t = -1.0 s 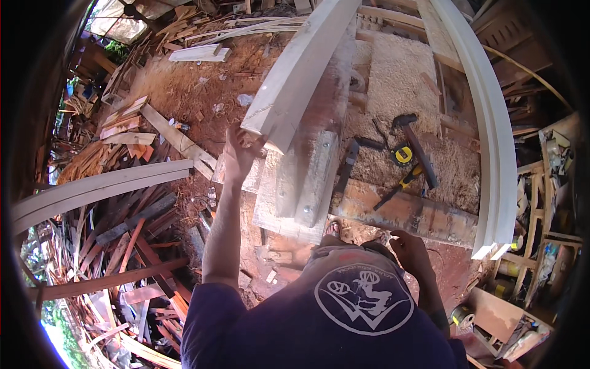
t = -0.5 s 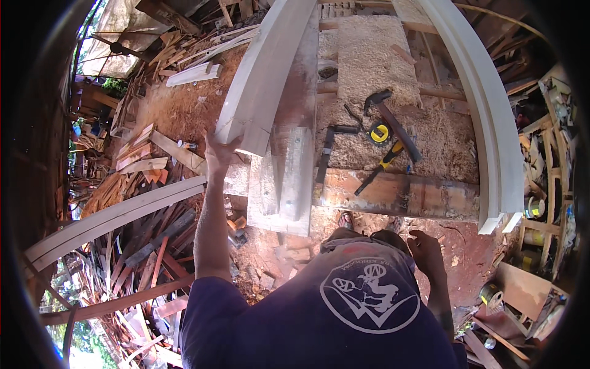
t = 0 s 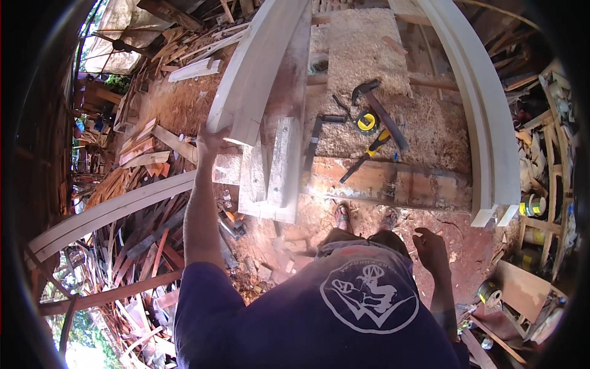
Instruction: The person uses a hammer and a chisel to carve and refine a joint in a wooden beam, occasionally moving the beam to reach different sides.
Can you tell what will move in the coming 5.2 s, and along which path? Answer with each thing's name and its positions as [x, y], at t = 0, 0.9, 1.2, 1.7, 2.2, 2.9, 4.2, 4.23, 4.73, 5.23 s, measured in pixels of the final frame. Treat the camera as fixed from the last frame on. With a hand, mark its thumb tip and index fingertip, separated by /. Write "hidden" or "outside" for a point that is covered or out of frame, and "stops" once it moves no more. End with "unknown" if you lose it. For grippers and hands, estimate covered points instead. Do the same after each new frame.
long pale wooden beam: [254, 65] [263, 44] [256, 60] [256, 67] [253, 67] [248, 71] [342, 66] [344, 71] [391, 87] [404, 69]
claw hammer with wooden handle: [380, 110] [380, 110] [380, 110] [380, 110] [378, 104] [364, 62] stops
left hand: [228, 127]/[216, 121] [228, 127]/[217, 119] [229, 127]/[214, 121] [230, 129]/[215, 123] [234, 134]/[217, 130] [230, 132]/[211, 116] [329, 187]/[307, 155] [332, 196]/[310, 163] [409, 218]/[381, 199] [428, 218]/[394, 197]
right hand: [415, 237]/[417, 232] [402, 240]/[405, 235] [409, 232]/[410, 234] [409, 170]/[411, 167] [392, 134]/[398, 126] [343, 89]/[344, 77] [357, 154]/[323, 169] [362, 158]/[326, 173] [417, 201]/[412, 192] [432, 195]/[426, 181]

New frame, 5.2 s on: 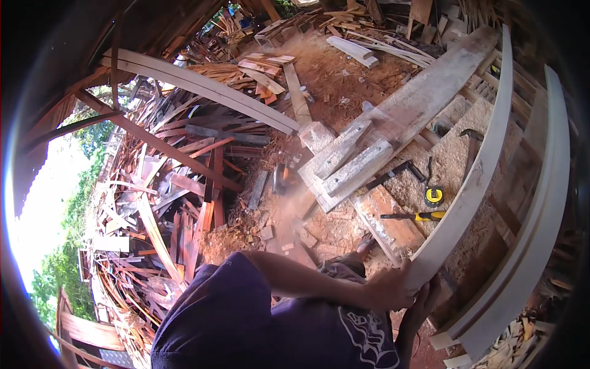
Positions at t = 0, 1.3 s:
long pale wooden beam: [481, 171] [404, 154]
left hand: [410, 295]/[404, 259] [285, 250]/[284, 252]
right hand: [428, 284]/[434, 272] outside

